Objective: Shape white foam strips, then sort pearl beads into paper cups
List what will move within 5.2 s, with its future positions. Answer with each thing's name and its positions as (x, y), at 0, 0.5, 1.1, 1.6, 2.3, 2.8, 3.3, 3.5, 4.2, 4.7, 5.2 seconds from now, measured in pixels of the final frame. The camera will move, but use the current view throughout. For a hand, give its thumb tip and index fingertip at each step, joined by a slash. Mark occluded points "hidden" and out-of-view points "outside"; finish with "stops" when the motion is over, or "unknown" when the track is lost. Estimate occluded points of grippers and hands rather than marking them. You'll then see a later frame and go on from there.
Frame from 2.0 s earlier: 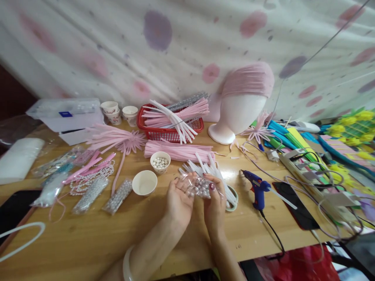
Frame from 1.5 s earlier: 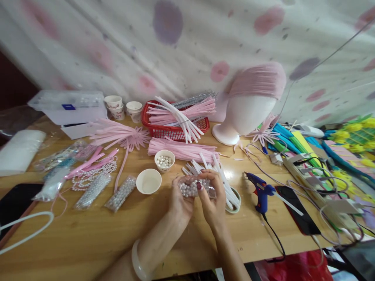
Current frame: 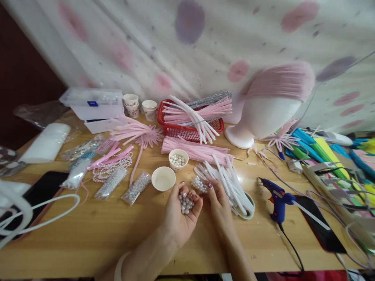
handful of white pearl beads: (186, 203) (179, 208) (156, 187) (138, 179) (145, 196) (146, 195) (138, 199) (143, 190) (146, 195) (137, 198) (132, 201)
white paper cup: (163, 180) (163, 180) (163, 179) (163, 178) (163, 208) stops
left hand: (184, 186)/(182, 195) (181, 189)/(189, 189) (156, 173)/(166, 165) (135, 168)/(141, 157) (143, 181)/(151, 173) (145, 181)/(153, 175) (141, 177)/(131, 191) (140, 175)/(139, 174) (143, 174)/(152, 160) (136, 175)/(146, 162) (136, 179)/(142, 168)
right hand: (210, 185)/(207, 180) (230, 199)/(226, 198) (176, 192)/(173, 193) (161, 190)/(162, 189) (160, 200)/(156, 199) (155, 199)/(153, 199) (168, 205)/(164, 202) (172, 203)/(168, 198) (163, 201)/(161, 202) (153, 198)/(148, 196) (171, 185)/(169, 198)

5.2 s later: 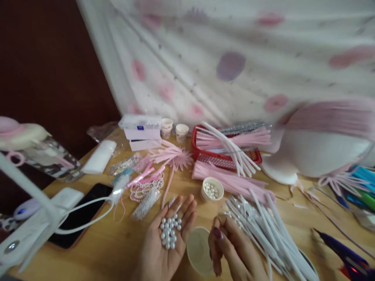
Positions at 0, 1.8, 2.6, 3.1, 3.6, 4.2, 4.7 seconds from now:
handful of white pearl beads: (170, 232) hidden (183, 237) (180, 231) hidden hidden hidden
right hand: (215, 224)/(210, 238) (130, 136)/(134, 131) (200, 230)/(192, 229) (212, 252)/(208, 251) (194, 273)/(204, 222) (240, 252)/(242, 250) (225, 219)/(208, 206)

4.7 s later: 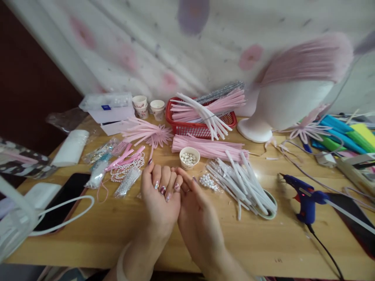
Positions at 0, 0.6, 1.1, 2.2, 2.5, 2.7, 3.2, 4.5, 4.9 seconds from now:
handful of white pearl beads: hidden hidden (163, 187) (164, 191) (162, 191) (162, 191) (164, 193) (150, 190) (144, 186)
left hand: (153, 164)/(153, 190) (153, 162)/(150, 186) (160, 171)/(157, 175) (161, 174)/(171, 163) (161, 174)/(171, 161) (159, 174)/(171, 162) (163, 176)/(173, 164) (150, 176)/(160, 162) (145, 171)/(154, 157)
right hand: (191, 179)/(177, 172) (163, 200)/(170, 198) (193, 190)/(193, 191) (182, 181)/(186, 190) (173, 190)/(176, 196) (191, 167)/(198, 183) (180, 188)/(175, 179) (183, 202)/(175, 204) (210, 227)/(221, 220)

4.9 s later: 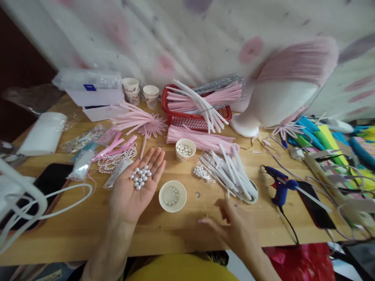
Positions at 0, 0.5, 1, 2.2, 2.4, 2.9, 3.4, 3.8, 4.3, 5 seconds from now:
handful of white pearl beads: (140, 177) (146, 178) (151, 180) (159, 187) (157, 187) (160, 189) (159, 186) stops
left hand: (141, 162)/(150, 147) (145, 164)/(153, 151) (149, 165)/(162, 151) (159, 167)/(175, 157) (159, 167)/(175, 157) (163, 170)/(181, 162) (160, 167)/(177, 159) (161, 168)/(179, 159) (158, 166)/(173, 156) (158, 167)/(170, 155)
right hand: (206, 213)/(215, 206) (205, 213)/(202, 216) (176, 195)/(173, 185) (172, 185)/(169, 185) (179, 177)/(180, 179) (175, 179)/(169, 181) (200, 160)/(203, 167) (173, 186)/(169, 185) (180, 175)/(185, 182) (194, 171)/(199, 179)

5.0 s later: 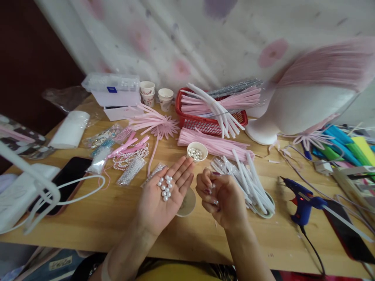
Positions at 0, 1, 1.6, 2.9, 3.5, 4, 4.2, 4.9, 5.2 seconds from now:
handful of white pearl beads: (166, 187) (167, 185) (166, 183) (148, 181) (167, 186) stops
left hand: (168, 169)/(181, 158) (168, 169)/(183, 157) (166, 168)/(176, 157) (149, 169)/(157, 156) (170, 169)/(188, 160) (168, 170)/(184, 161) (171, 171)/(184, 162) (169, 170)/(183, 161) (171, 172)/(184, 162)
right hand: (206, 177)/(211, 186) (198, 188)/(203, 199) (172, 197)/(169, 198) (185, 194)/(174, 201) (180, 189)/(175, 184) (201, 176)/(199, 179) (184, 185)/(184, 187) (196, 170)/(200, 183) (176, 189)/(172, 187)

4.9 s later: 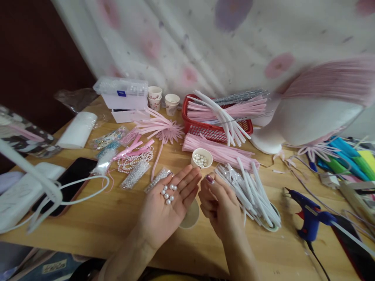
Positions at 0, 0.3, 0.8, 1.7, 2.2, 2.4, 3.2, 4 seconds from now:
handful of white pearl beads: (169, 194) (171, 195) (170, 196) (169, 195) (170, 193) (171, 194) (169, 194) (193, 219)
left hand: (174, 176)/(188, 167) (176, 178)/(189, 168) (177, 177)/(193, 169) (177, 176)/(192, 167) (177, 177)/(193, 167) (177, 177)/(194, 169) (175, 175)/(188, 165) (190, 190)/(199, 201)
right hand: (204, 178)/(207, 192) (181, 197)/(177, 194) (200, 183)/(205, 195) (184, 202)/(184, 204) (215, 191)/(216, 201) (200, 188)/(204, 200) (183, 200)/(181, 203) (187, 189)/(187, 198)

